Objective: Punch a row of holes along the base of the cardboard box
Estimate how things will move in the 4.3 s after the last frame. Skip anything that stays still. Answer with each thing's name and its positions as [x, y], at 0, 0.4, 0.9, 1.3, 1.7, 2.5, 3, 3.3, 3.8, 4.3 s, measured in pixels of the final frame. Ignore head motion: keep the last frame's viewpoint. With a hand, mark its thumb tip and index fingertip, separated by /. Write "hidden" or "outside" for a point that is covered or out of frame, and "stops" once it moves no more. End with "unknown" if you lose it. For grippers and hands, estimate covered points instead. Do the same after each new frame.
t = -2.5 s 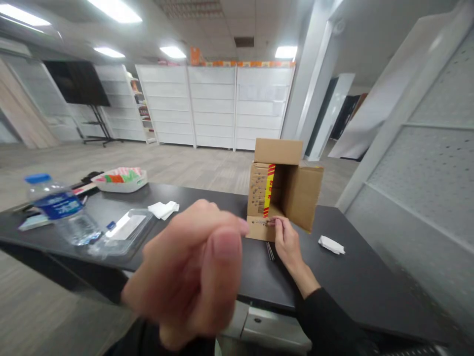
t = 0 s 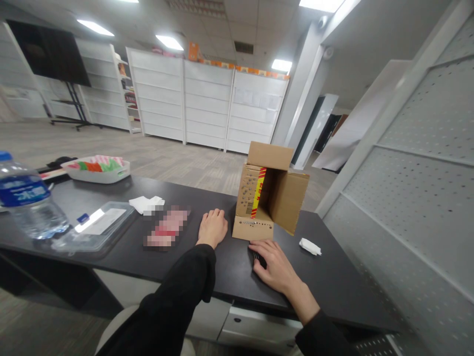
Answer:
thin dark metal rod: [261, 259] [260, 241] [258, 221] [259, 222] [257, 221] hidden hidden hidden hidden hidden
thin dark metal rod: [259, 259] [259, 259] [259, 259] [259, 259] [259, 259] [259, 259] [259, 259] [259, 259] [259, 259] [258, 230]
right hand: [258, 260]/[247, 249] [256, 251]/[247, 248] [265, 223]/[258, 222] [265, 223]/[259, 222] [262, 223]/[258, 220] [259, 227]/[254, 225] [262, 230]/[257, 228] [261, 250]/[254, 242] [260, 259]/[252, 246] [262, 232]/[257, 233]

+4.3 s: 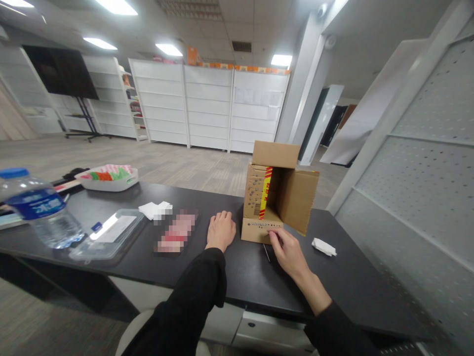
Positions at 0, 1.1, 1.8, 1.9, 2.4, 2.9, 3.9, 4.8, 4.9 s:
thin dark metal rod: [268, 233] [273, 224] [268, 223] hidden hidden hidden hidden hidden hidden
thin dark metal rod: [267, 253] [267, 253] [267, 253] [267, 253] [267, 253] [267, 253] hidden [249, 264] [248, 266]
right hand: [272, 234]/[267, 235] [279, 224]/[274, 222] [272, 226]/[270, 225] [272, 226]/[269, 227] [273, 230]/[268, 229] [273, 254]/[260, 248] [263, 257]/[260, 257] [256, 255]/[260, 255] [255, 259]/[259, 258]

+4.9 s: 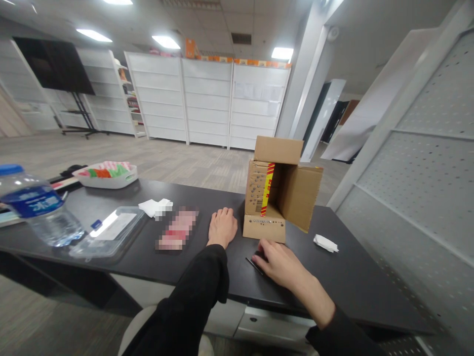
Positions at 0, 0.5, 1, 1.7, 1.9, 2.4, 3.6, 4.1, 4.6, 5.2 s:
thin dark metal rod: [251, 263] [250, 257] [257, 252] [276, 221] [274, 220] hidden hidden hidden hidden hidden
right hand: [257, 255]/[261, 255] [256, 256]/[253, 256] [261, 255]/[260, 255] [280, 222]/[280, 220] [280, 222]/[278, 220] [276, 223]/[273, 223] [272, 227]/[267, 222] [269, 229]/[264, 223] [269, 230]/[263, 223] [271, 230]/[267, 221]

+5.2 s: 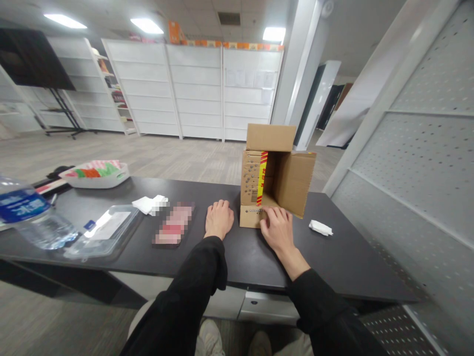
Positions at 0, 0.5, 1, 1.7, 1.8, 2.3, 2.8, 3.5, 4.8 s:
left hand: [229, 209]/[229, 209] [229, 209]/[230, 209] [229, 209]/[230, 209] [229, 209]/[230, 209] [229, 210]/[230, 209] [234, 210]/[235, 210] [242, 219]/[241, 212] stops
right hand: [266, 219]/[262, 210] [267, 218]/[265, 203] [267, 218]/[264, 206] [269, 218]/[265, 211] [269, 218]/[265, 212] [275, 218]/[274, 212] [279, 223]/[279, 219] [280, 223]/[279, 220] [279, 224]/[278, 214]

